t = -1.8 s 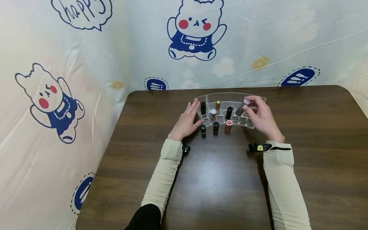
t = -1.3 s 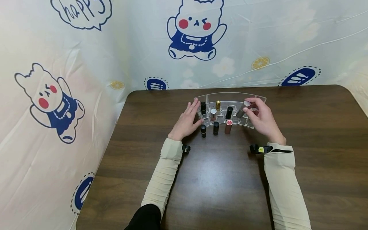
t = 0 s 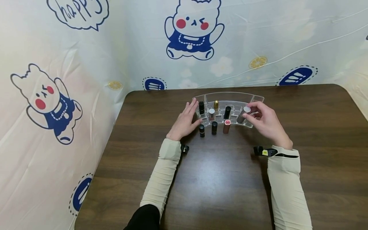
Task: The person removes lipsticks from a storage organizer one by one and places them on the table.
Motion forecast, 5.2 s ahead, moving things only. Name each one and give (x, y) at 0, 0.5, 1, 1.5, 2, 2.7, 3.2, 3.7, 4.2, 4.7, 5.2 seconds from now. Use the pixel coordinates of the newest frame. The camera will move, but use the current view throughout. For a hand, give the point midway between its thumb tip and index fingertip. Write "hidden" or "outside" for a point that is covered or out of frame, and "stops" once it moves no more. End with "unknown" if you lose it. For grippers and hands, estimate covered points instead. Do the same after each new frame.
silver-capped grey lipstick: (243, 114) (244, 116) (243, 117) (242, 119) (241, 121) (240, 123) stops
right hand: (240, 112) (241, 113) (241, 116) (239, 118) (238, 119) (236, 121) stops

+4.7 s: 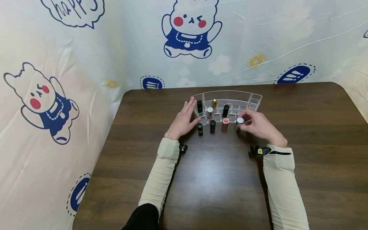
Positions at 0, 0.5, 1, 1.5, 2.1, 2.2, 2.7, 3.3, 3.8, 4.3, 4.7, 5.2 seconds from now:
right hand: (234, 123) (234, 123) (234, 122) (235, 121) (237, 118) (238, 117) (226, 112) (198, 104) (193, 103) stops

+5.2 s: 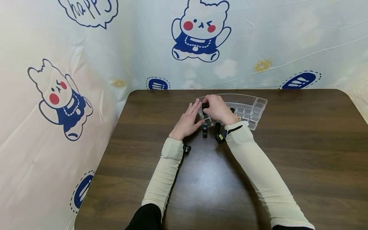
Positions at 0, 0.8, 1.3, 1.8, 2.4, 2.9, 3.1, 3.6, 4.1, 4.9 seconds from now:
tall black lipstick: (205, 109) (205, 109) (204, 108) (204, 106) (207, 105) (212, 104) (215, 103) (222, 104) (233, 106) (245, 109)
right hand: (198, 106) (197, 108) (197, 106) (197, 102) (199, 99) (205, 97) (208, 97) (216, 97) (228, 99) (239, 103)

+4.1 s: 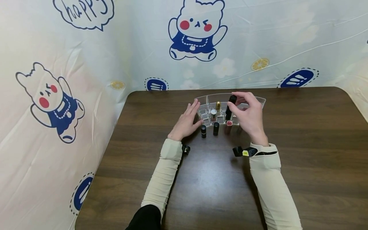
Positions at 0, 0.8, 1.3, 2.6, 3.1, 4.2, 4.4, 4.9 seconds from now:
tall black lipstick: (231, 104) (242, 108) (251, 110) (258, 114) (261, 117) (258, 125) stops
right hand: (225, 98) (237, 101) (247, 104) (253, 110) (256, 113) (253, 123) stops

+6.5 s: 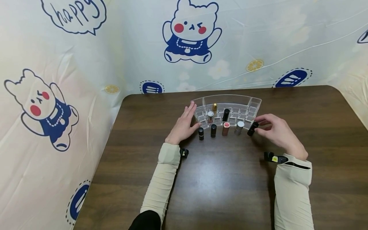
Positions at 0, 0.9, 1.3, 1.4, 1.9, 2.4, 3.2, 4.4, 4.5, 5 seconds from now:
tall black lipstick: (253, 129) (246, 134) stops
right hand: (251, 125) (255, 118) (245, 117) (241, 117) (230, 118) (224, 110) (221, 113) stops

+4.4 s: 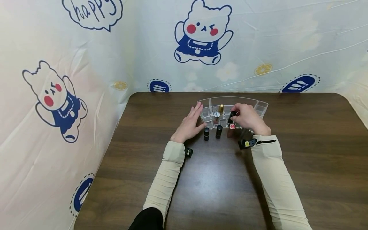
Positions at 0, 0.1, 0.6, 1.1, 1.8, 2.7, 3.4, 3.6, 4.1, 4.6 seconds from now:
tall black lipstick: (232, 117) (231, 117) (233, 117) (235, 113) (239, 114) (236, 121) (234, 125) (232, 126) (227, 129) (223, 132)
right hand: (227, 115) (227, 115) (227, 114) (232, 109) (236, 108) (233, 116) (230, 121) (227, 123) (222, 127) (217, 130)

